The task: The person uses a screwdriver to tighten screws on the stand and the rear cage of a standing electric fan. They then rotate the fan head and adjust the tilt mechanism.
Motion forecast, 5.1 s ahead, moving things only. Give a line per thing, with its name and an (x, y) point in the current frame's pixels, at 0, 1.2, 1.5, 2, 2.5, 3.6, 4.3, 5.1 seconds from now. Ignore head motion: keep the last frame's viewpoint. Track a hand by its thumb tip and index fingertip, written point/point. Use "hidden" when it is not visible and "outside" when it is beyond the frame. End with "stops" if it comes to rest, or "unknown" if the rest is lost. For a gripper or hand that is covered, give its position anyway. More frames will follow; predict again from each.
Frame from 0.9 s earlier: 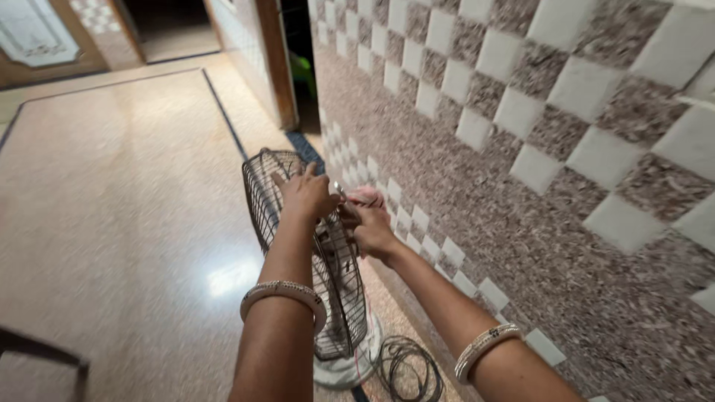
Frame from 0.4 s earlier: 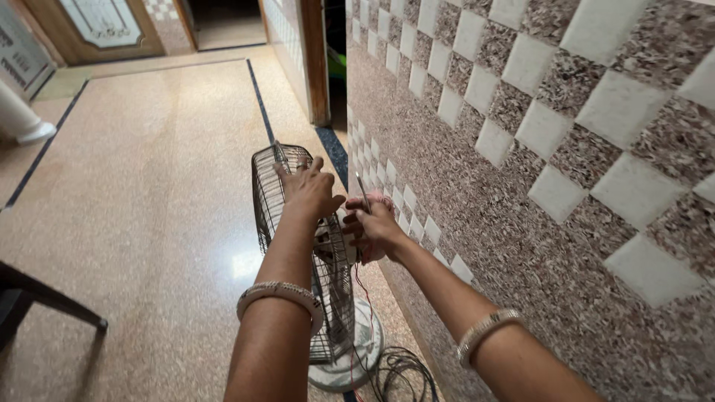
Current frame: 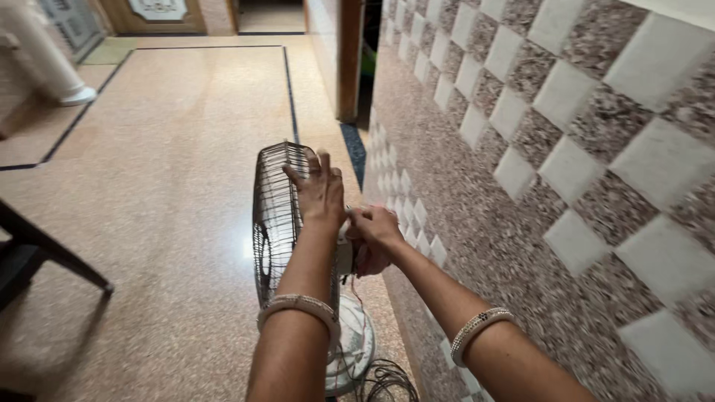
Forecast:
small steel open-ended wrench: (351, 213) (318, 228) (326, 234) (324, 233) (322, 235) (347, 202) (315, 229) (319, 234)
left hand: (341, 210)/(327, 174) (345, 211)/(351, 220) (359, 202)/(360, 216) (357, 205)/(352, 220) (353, 207)/(346, 220) (347, 220)/(344, 214) (352, 223)/(353, 221) (355, 197)/(358, 217)
right hand: (352, 217)/(352, 226) (343, 217)/(345, 217) (348, 206)/(337, 209) (344, 209)/(337, 222) (344, 208)/(338, 216) (352, 198)/(360, 187) (338, 230)/(341, 231) (354, 227)/(357, 217)

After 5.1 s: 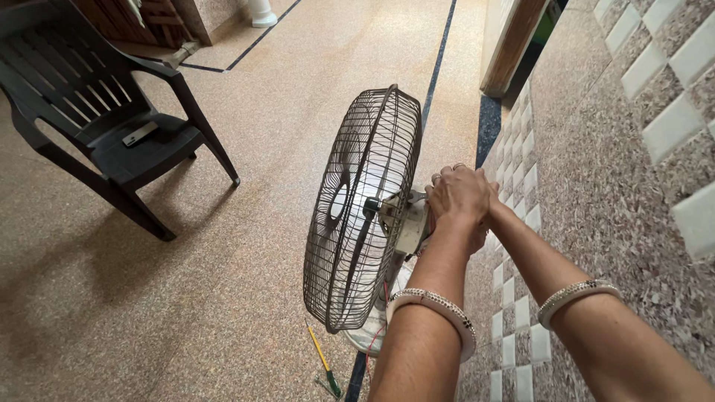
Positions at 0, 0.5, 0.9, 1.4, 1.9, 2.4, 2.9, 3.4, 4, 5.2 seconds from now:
small steel open-ended wrench: (423, 198) (419, 196) (414, 199) (414, 202) (418, 202) (416, 194) (415, 194) (419, 195) (423, 196) (434, 186)
left hand: (480, 173)/(473, 196) (468, 164)/(463, 184) (477, 160)/(448, 165) (473, 157)/(451, 166) (482, 171)/(462, 177) (487, 182)/(463, 179) (490, 194)/(464, 177) (494, 208)/(472, 187) (489, 225)/(472, 210) (489, 237)/(472, 204)
right hand: (463, 206)/(471, 196) (441, 174)/(440, 187) (452, 176)/(445, 186) (443, 179)/(441, 183) (451, 183)/(447, 186) (448, 198)/(456, 192) (448, 192)/(451, 202) (443, 194)/(451, 196) (440, 201)/(451, 195) (458, 209)/(450, 194)

